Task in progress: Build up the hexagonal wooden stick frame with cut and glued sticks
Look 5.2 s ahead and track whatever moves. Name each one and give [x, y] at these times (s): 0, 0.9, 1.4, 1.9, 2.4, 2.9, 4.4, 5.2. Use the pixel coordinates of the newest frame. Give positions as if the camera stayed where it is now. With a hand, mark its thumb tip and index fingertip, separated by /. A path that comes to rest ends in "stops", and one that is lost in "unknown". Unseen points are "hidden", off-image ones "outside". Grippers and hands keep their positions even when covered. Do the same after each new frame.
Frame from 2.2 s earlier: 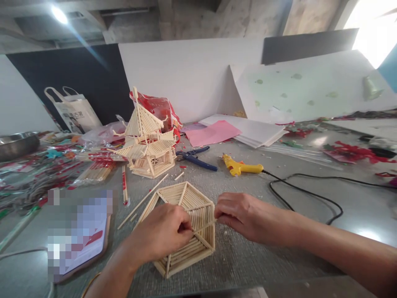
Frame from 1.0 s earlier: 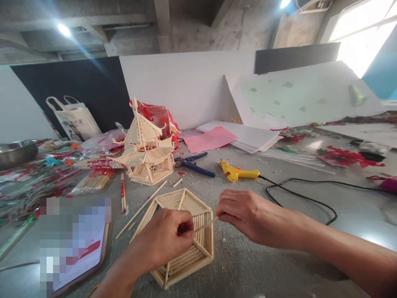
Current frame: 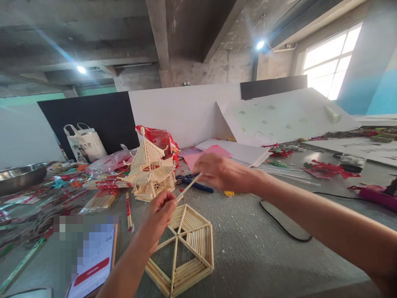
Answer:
blue-handled cutting pliers: [191, 181] [188, 178] [205, 197] [201, 206] [202, 208] [204, 208] [191, 194] [188, 183]
long thin wooden stick: [188, 188] [169, 168] [178, 167] [185, 172] [186, 172] [188, 173] hidden hidden
left hand: [178, 200]/[174, 205] [161, 188]/[160, 193] [169, 190]/[167, 196] [173, 194]/[173, 198] [175, 197]/[174, 201] [177, 199]/[176, 200] [174, 196]/[173, 185] [170, 203]/[172, 204]
right hand: [202, 173]/[196, 172] [196, 183]/[198, 178] [215, 208]/[216, 208] [213, 219]/[211, 218] [210, 221]/[213, 220] [211, 220]/[213, 220] [203, 203]/[204, 203] [183, 192]/[195, 186]

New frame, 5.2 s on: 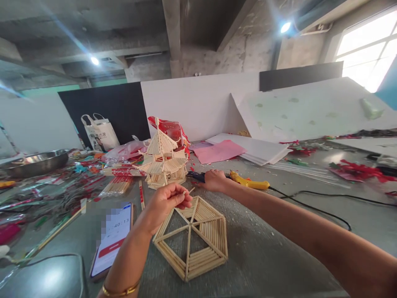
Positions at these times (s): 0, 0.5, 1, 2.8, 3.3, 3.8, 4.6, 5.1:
blue-handled cutting pliers: [200, 176] [198, 176] [201, 176] [208, 175] stops
long thin wooden stick: hidden hidden [81, 188] [153, 216] [149, 220] [169, 192] [203, 188] [203, 188]
short wooden stick piece: hidden hidden hidden hidden hidden hidden [194, 174] [217, 196]
right hand: [195, 185]/[207, 180] [193, 182]/[206, 178] [194, 179]/[204, 174] [164, 199]/[162, 204] [163, 209]/[162, 213] [188, 183]/[188, 188] [229, 207]/[228, 208] [232, 208]/[223, 202]

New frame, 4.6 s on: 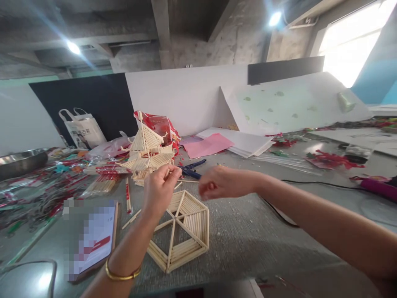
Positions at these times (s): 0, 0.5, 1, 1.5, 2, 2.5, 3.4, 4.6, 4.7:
blue-handled cutting pliers: [190, 169] [190, 169] [190, 169] [190, 169] [190, 169] [190, 169] [190, 169] [204, 178] [205, 184]
short wooden stick piece: [177, 168] [196, 190] [177, 219] [187, 220] [188, 232] [187, 235] [186, 232] [176, 183] [177, 183]
left hand: [181, 172]/[180, 177] [210, 189]/[208, 203] [175, 212]/[176, 216] [189, 221]/[190, 226] [190, 230]/[188, 234] [185, 236]/[189, 240] [186, 228]/[186, 235] [176, 186]/[175, 187] [175, 187]/[174, 187]
right hand: [209, 199]/[209, 200] [210, 200]/[203, 195] unknown

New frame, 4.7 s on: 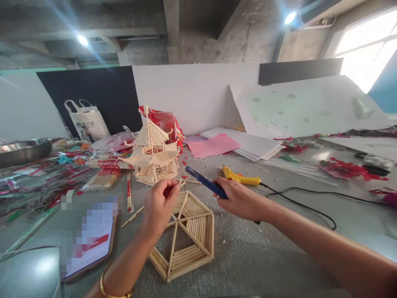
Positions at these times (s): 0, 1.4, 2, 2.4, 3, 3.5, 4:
blue-handled cutting pliers: [212, 186] [209, 197] [205, 195] [207, 196] [208, 198] [200, 198] [194, 189]
left hand: [179, 187]/[178, 187] [186, 188]/[186, 195] [183, 185]/[185, 189] [181, 185]/[182, 189] [178, 183]/[180, 184] [174, 183]/[176, 184] [171, 179]/[174, 181]
right hand: [222, 199]/[215, 195] [216, 210]/[213, 207] [211, 206]/[214, 208] [214, 210]/[217, 212] [213, 214]/[216, 215] [203, 210]/[208, 215] [199, 202]/[204, 205]

